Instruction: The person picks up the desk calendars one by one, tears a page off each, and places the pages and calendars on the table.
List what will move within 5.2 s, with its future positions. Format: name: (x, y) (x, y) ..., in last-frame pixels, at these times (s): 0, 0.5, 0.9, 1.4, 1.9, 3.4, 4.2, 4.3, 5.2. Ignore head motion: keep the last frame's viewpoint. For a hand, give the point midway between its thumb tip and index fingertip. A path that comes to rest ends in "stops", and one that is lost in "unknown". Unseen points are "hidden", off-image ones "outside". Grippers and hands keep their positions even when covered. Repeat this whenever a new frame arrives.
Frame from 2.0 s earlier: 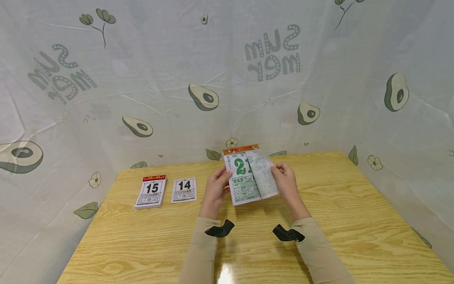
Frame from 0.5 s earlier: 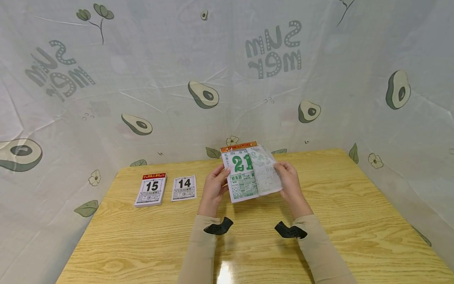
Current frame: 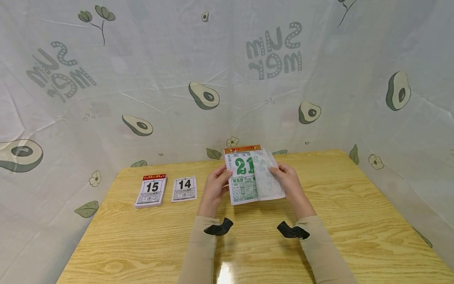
large green tear-off calendar: (245, 174) (247, 175) (247, 175) (246, 175) (245, 175) (242, 174) (241, 174) (241, 174) (230, 172)
left hand: (235, 167) (238, 168) (238, 168) (236, 167) (235, 167) (232, 167) (230, 167) (230, 167) (219, 166)
right hand: (273, 166) (274, 165) (274, 167) (276, 168) (276, 165) (278, 164) (280, 163) (281, 162) (291, 158)

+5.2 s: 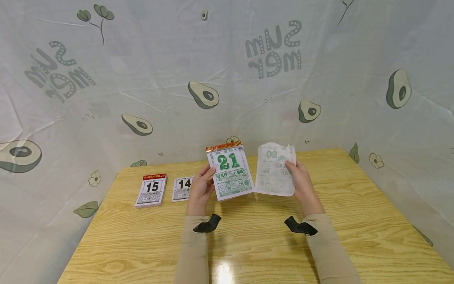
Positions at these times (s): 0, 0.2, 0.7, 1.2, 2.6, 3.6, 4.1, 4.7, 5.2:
large green tear-off calendar: (230, 171) (230, 171) (230, 172) (230, 173) (232, 182) stops
left hand: (219, 165) (219, 165) (220, 165) (220, 167) (222, 174) (220, 175) stops
right hand: (291, 157) (291, 157) (290, 158) (290, 159) (292, 161) (292, 163) (293, 165) (290, 171) (283, 183)

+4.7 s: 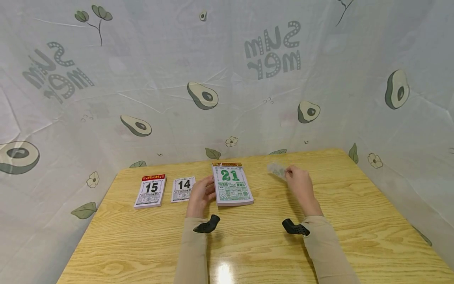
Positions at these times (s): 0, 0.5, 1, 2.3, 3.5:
green calendar page numbered 20: (280, 173) (279, 178) (279, 182) (276, 183) (275, 183)
right hand: (290, 172) (282, 183) (276, 193) (269, 190) (267, 189)

